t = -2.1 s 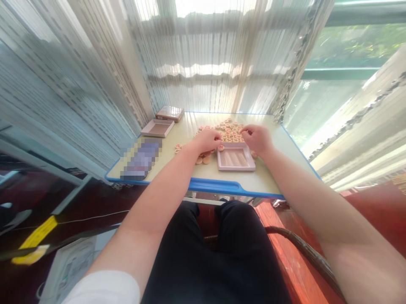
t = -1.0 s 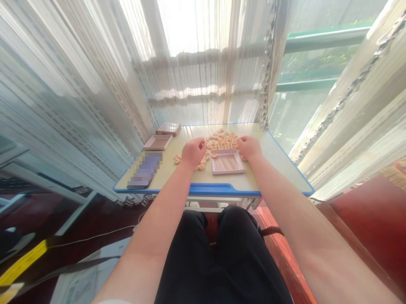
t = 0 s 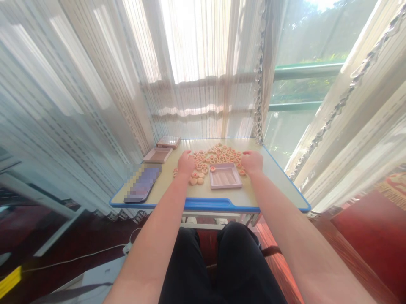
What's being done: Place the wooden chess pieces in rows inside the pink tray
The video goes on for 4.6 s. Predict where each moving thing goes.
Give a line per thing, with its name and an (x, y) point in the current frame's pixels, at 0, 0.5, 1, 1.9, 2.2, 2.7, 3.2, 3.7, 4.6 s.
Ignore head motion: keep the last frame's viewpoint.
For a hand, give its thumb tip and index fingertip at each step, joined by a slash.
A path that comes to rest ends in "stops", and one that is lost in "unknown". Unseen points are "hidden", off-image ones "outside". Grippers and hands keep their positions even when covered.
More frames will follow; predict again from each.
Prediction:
round wooden chess piece with red character: hidden hidden hidden hidden hidden hidden hidden (202, 158) (213, 160)
left hand: (191, 155)/(192, 152) (183, 154)/(187, 153) (201, 157)/(203, 157) (197, 159)/(198, 159) (195, 161)/(196, 159) (200, 157)/(202, 153) (200, 159)/(202, 156) (203, 160)/(205, 159) (214, 161)/(212, 157)
right hand: (244, 157)/(241, 154) (239, 156)/(238, 154) (235, 157)/(233, 157) (229, 164)/(225, 166) (230, 164)/(226, 165) (228, 161)/(225, 160) (228, 161)/(225, 162) (226, 162)/(225, 163) (215, 163)/(215, 160)

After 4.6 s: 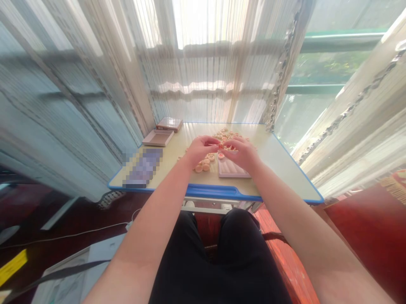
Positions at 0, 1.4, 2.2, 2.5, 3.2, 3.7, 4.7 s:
round wooden chess piece with red character: (221, 147) (221, 161) stops
left hand: (221, 148)/(219, 143) (217, 153)/(218, 151) (206, 147)/(211, 147) (199, 148)/(203, 147) (197, 150)/(196, 145) (197, 151)/(201, 145) (202, 147)/(204, 148)
right hand: (222, 150)/(222, 147) (221, 163)/(221, 161) (231, 148)/(229, 148) (233, 152)/(230, 150) (233, 150)/(230, 152) (233, 153)/(230, 153) (225, 139)/(221, 140)

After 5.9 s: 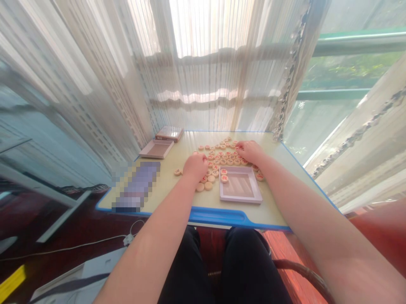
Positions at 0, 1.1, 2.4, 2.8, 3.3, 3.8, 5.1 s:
round wooden chess piece with red character: hidden (230, 140) (212, 154) (217, 159) (224, 169) stops
left hand: (204, 158)/(207, 161) (202, 153)/(204, 151) (210, 155)/(210, 159) (205, 153)/(209, 151) (212, 162)/(216, 163) (214, 161)/(217, 164) (204, 158)/(208, 148)
right hand: (239, 148)/(236, 147) (230, 142)/(229, 141) (215, 158)/(211, 155) (217, 162)/(216, 157) (225, 174)/(227, 170) (224, 171)/(224, 166) (243, 162)/(249, 170)

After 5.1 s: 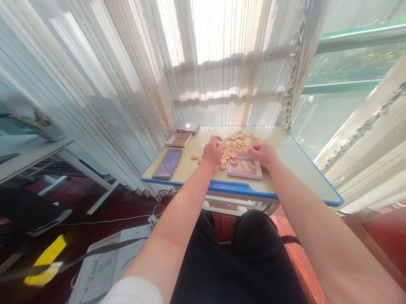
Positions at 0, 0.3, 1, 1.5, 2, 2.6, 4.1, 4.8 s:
left hand: (216, 145)/(219, 138) (217, 145)/(221, 139) (217, 146)/(222, 142) (221, 147)/(224, 146) (220, 147)/(224, 148) stops
right hand: (248, 149)/(254, 156) (247, 150)/(249, 155) (249, 152)/(246, 153) stops

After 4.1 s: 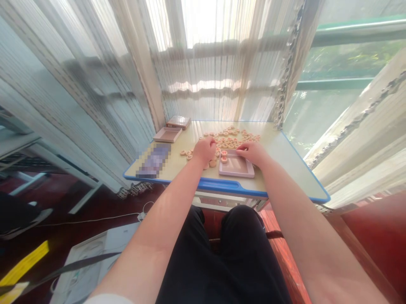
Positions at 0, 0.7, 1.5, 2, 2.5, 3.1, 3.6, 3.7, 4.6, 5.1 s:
left hand: (212, 144)/(216, 145) (211, 144)/(215, 145) (205, 140)/(209, 143) (200, 139)/(206, 142) (202, 140)/(207, 143) (207, 142)/(211, 144) (223, 154)/(223, 150) (223, 154)/(223, 151) (216, 144)/(215, 150) (210, 138)/(209, 150)
right hand: (238, 152)/(237, 152) (238, 150)/(237, 151) (248, 144)/(246, 144) (253, 145)/(249, 145) (256, 149)/(252, 148) (256, 147)/(254, 145) (254, 145)/(252, 145) (253, 145)/(251, 145) (243, 145)/(240, 144) (243, 145)/(240, 144)

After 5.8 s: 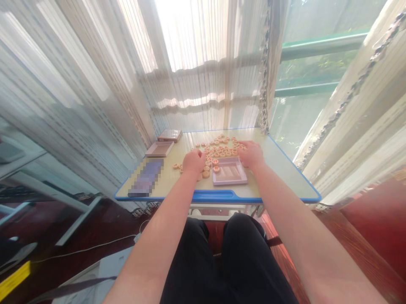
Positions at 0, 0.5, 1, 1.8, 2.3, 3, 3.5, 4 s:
left hand: (204, 154)/(203, 159) (202, 147)/(198, 141) (208, 146)/(202, 145) (207, 141)/(206, 148) (194, 150)/(200, 146) (199, 149)/(203, 148) (196, 151)/(199, 148) (205, 146)/(207, 147)
right hand: (240, 149)/(238, 143) (243, 152)/(242, 145) (232, 149)/(237, 144) (245, 143)/(243, 140) (244, 142)/(245, 138) (246, 142)/(244, 142) (243, 142)/(241, 141) (241, 142)/(240, 141)

